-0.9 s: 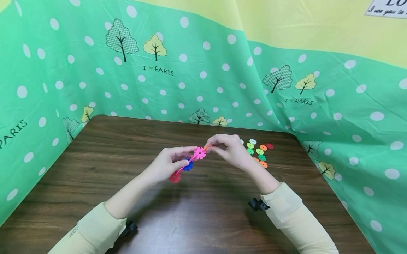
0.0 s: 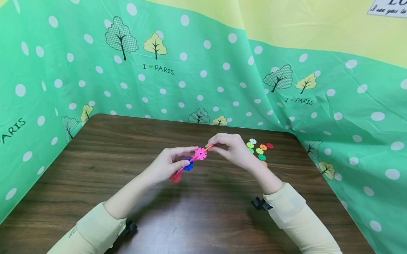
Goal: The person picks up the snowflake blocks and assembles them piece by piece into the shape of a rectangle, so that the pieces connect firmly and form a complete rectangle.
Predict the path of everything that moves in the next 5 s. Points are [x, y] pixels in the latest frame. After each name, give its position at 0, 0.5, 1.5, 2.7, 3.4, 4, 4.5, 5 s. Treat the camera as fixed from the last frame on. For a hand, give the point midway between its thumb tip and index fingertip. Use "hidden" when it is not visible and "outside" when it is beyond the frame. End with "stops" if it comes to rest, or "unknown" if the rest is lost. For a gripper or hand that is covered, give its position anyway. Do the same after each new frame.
multicolored chain of snowflake blocks: [188, 165] [188, 166] [184, 165] [182, 163] [180, 163] [182, 165] [184, 165] [186, 165]
orange snowflake block: [209, 147] [207, 148] [198, 142] [194, 141] [191, 141] [192, 141] [194, 141] [198, 143]
orange snowflake block: [257, 159] [257, 159] hidden [255, 160] [256, 159] [248, 147] [232, 134] [215, 135]
left hand: [200, 157] [199, 157] [194, 153] [191, 151] [192, 153] [194, 154] [197, 154] [200, 156]
right hand: [214, 150] [212, 151] [224, 144] [261, 160] [261, 161] [253, 147] [237, 134] [219, 134]

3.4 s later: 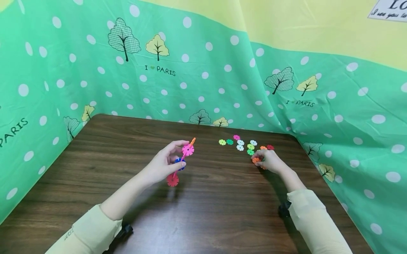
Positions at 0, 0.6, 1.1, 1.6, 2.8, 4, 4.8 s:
multicolored chain of snowflake blocks: [181, 164] [183, 166] [185, 166] [187, 166] [184, 155] [189, 170] [186, 170]
orange snowflake block: [193, 142] [193, 143] [196, 142] [200, 145] [195, 151] [199, 154] [188, 150]
orange snowflake block: [256, 160] [249, 148] [234, 136] [217, 137] [204, 146] [203, 148] [189, 142]
left hand: [193, 154] [195, 156] [198, 155] [202, 157] [201, 155] [201, 157] [193, 148]
right hand: [261, 162] [254, 149] [238, 136] [221, 135] [209, 145] [208, 144] [249, 146]

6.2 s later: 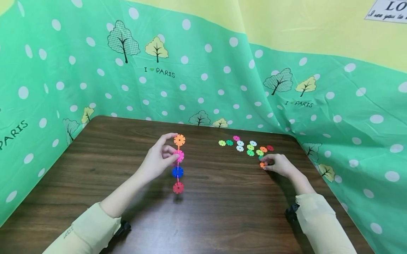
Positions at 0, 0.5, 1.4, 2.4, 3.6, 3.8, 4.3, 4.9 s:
multicolored chain of snowflake blocks: [179, 167] [179, 168] [180, 166] [184, 162] [192, 165] stops
orange snowflake block: [179, 148] [180, 149] [181, 147] [185, 142] [194, 147] stops
orange snowflake block: [179, 140] [180, 141] [182, 139] [186, 135] [196, 139] stops
orange snowflake block: [263, 165] [263, 166] [262, 162] [233, 137] [208, 139] stops
left hand: [185, 146] [185, 147] [187, 144] [192, 140] [201, 144] stops
right hand: [270, 165] [270, 166] [267, 162] [237, 138] [210, 140] stops

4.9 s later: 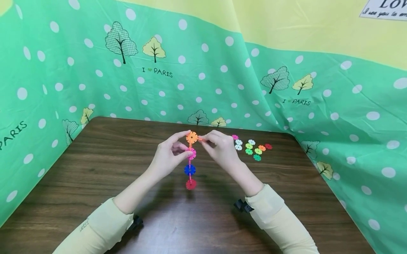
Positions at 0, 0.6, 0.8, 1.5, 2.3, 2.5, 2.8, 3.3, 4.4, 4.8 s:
multicolored chain of snowflake blocks: [190, 164] [190, 162] [190, 162] [189, 160] [188, 165] [188, 167] [186, 165] [183, 164] [180, 166] [179, 166]
orange snowflake block: [191, 145] [191, 145] [191, 145] [189, 148] [190, 152] [190, 153] [188, 153] [183, 153] stops
orange snowflake block: [192, 138] [192, 137] [191, 138] [189, 141] [190, 143] [190, 144] [189, 145] [183, 145] stops
orange snowflake block: [201, 138] [201, 137] [200, 138] [196, 142] [195, 144] [195, 146] [198, 147] [192, 146] [190, 149] [191, 149]
left hand: [198, 143] [195, 138] [195, 137] [195, 140] [196, 143] [196, 145] [194, 145] [188, 146] stops
right hand: [206, 140] [207, 139] [206, 140] [205, 144] [204, 146] [204, 147] [210, 145] [226, 142] [244, 150] [244, 151]

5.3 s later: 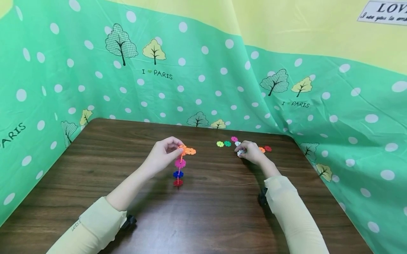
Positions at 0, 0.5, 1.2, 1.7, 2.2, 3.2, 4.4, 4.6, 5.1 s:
white snowflake block: [240, 153] [233, 148] [218, 142] [207, 144] [202, 147] [201, 151] [199, 149] [197, 149] [196, 150]
right hand: [244, 154] [238, 148] [224, 142] [212, 144] [207, 148] [206, 151] [232, 149] [243, 149] [261, 154]

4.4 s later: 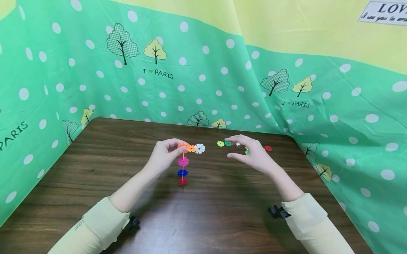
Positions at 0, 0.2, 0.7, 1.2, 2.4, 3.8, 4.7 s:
dark green snowflake block: [257, 159] [257, 159] [257, 159] [257, 159] [259, 160] [231, 141] [210, 152]
right hand: [233, 149] [244, 149] [262, 154] [265, 158] [263, 161] [235, 140] [214, 148]

